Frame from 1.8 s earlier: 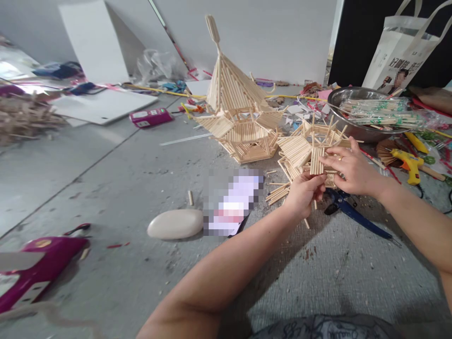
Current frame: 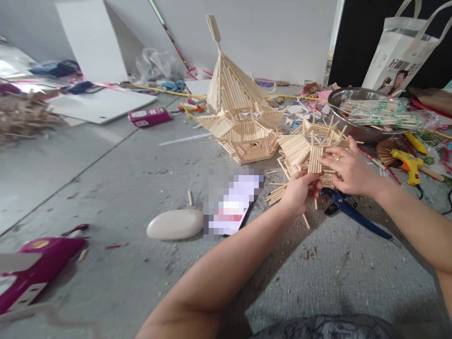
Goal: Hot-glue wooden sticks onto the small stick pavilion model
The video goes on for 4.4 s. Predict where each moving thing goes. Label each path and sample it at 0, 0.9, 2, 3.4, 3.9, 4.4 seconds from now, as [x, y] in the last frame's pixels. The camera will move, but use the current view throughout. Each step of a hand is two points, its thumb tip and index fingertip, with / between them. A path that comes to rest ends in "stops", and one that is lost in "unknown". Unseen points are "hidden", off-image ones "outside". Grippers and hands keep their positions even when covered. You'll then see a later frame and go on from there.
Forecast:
short wooden stick: hidden [346, 174] [353, 187] [345, 180] [314, 163] [314, 163]
left hand: [322, 175]/[322, 176] [308, 170]/[306, 167] [296, 154]/[296, 154] [319, 175]/[316, 192] [311, 166]/[314, 184] [311, 166]/[315, 183]
right hand: [332, 172]/[316, 159] [347, 181]/[337, 174] [352, 186]/[350, 192] [344, 185]/[345, 171] [343, 184]/[337, 173] [343, 185]/[337, 173]

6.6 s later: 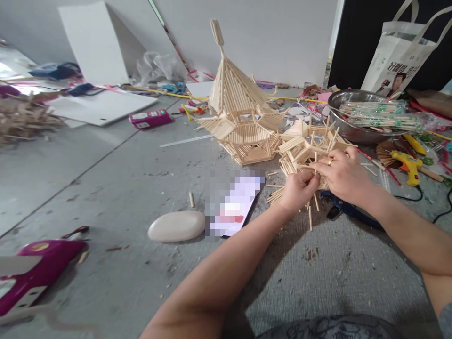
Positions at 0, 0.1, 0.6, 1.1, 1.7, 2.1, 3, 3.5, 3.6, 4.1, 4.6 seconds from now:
yellow hot glue gun: [410, 163] [410, 163] [410, 163] [410, 163] [407, 161] [412, 153] [434, 122] [411, 144] [395, 151] [388, 156] [388, 156]
short wooden stick: [316, 164] [315, 164] [315, 163] [322, 173] [320, 170] [320, 170] [324, 171] [325, 175] [325, 174] [325, 170] [325, 170]
left hand: [317, 176]/[306, 190] [316, 175]/[305, 190] [314, 175]/[309, 186] [323, 182]/[319, 190] [319, 181]/[321, 177] [319, 182]/[321, 183] [323, 183]/[322, 198] stops
right hand: [323, 171]/[310, 167] [323, 171]/[310, 166] [325, 169]/[313, 162] [355, 170]/[341, 157] [397, 168]/[410, 169] unknown

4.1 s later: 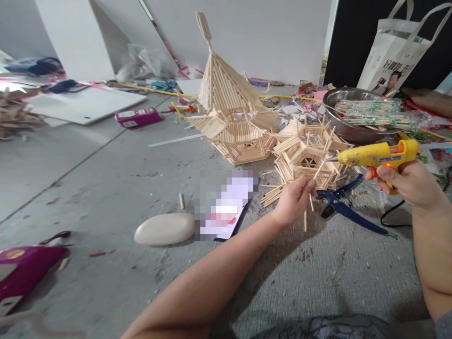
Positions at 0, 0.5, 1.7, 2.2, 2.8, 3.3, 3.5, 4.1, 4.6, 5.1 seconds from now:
yellow hot glue gun: [381, 155] [381, 156] [372, 159] [385, 151] stops
short wooden stick: [319, 169] [319, 170] [316, 169] [311, 164] [311, 161] stops
left hand: [313, 182]/[314, 197] [313, 182]/[314, 197] [313, 180]/[313, 195] [312, 173]/[310, 186] stops
right hand: [376, 169]/[369, 172] [375, 168]/[370, 173] [367, 170]/[365, 174] [378, 162]/[375, 173] [378, 162]/[374, 169] stops

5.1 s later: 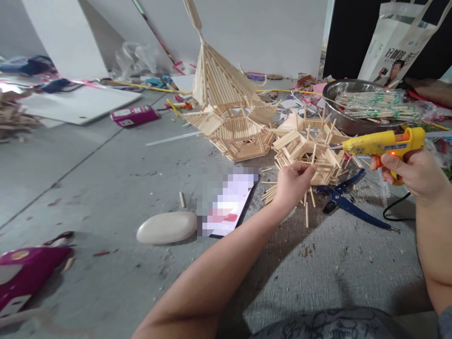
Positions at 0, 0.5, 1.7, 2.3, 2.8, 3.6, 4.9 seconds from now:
short wooden stick: [307, 215] [307, 215] [307, 215] [314, 222] [326, 203] [324, 165] [325, 164]
left hand: [315, 166]/[312, 180] [316, 166]/[312, 180] [312, 205]/[302, 209] [304, 226]/[303, 228] [320, 208]/[321, 210] [317, 176]/[317, 184] [317, 177]/[319, 183]
right hand: [378, 156]/[374, 161] [379, 157]/[376, 162] [382, 156]/[377, 158] [383, 157]/[379, 158] [386, 156]/[379, 157] [382, 159]/[378, 165] [382, 160]/[384, 171]

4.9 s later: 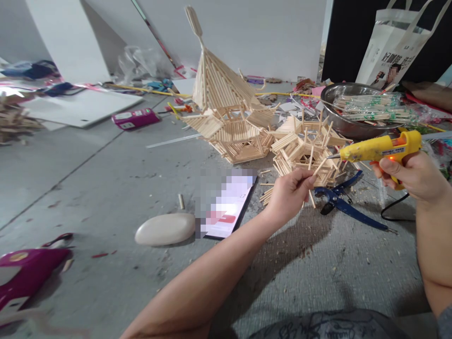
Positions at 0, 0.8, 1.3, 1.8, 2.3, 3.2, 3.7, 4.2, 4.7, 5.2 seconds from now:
short wooden stick: [320, 166] [319, 164] [319, 163] [312, 163] [307, 161] [308, 157] stops
left hand: [314, 178]/[316, 185] [315, 177]/[317, 184] [318, 173]/[315, 185] [310, 170]/[305, 187] [304, 172]/[297, 188] [306, 167]/[301, 180] [307, 167]/[302, 180] [308, 166]/[301, 180] [309, 166]/[302, 180] [303, 164]/[307, 178]
right hand: [377, 161]/[380, 172] [375, 161]/[375, 173] [375, 162]/[376, 173] [376, 160]/[373, 170] [375, 161]/[373, 167] [379, 155]/[373, 158] stops

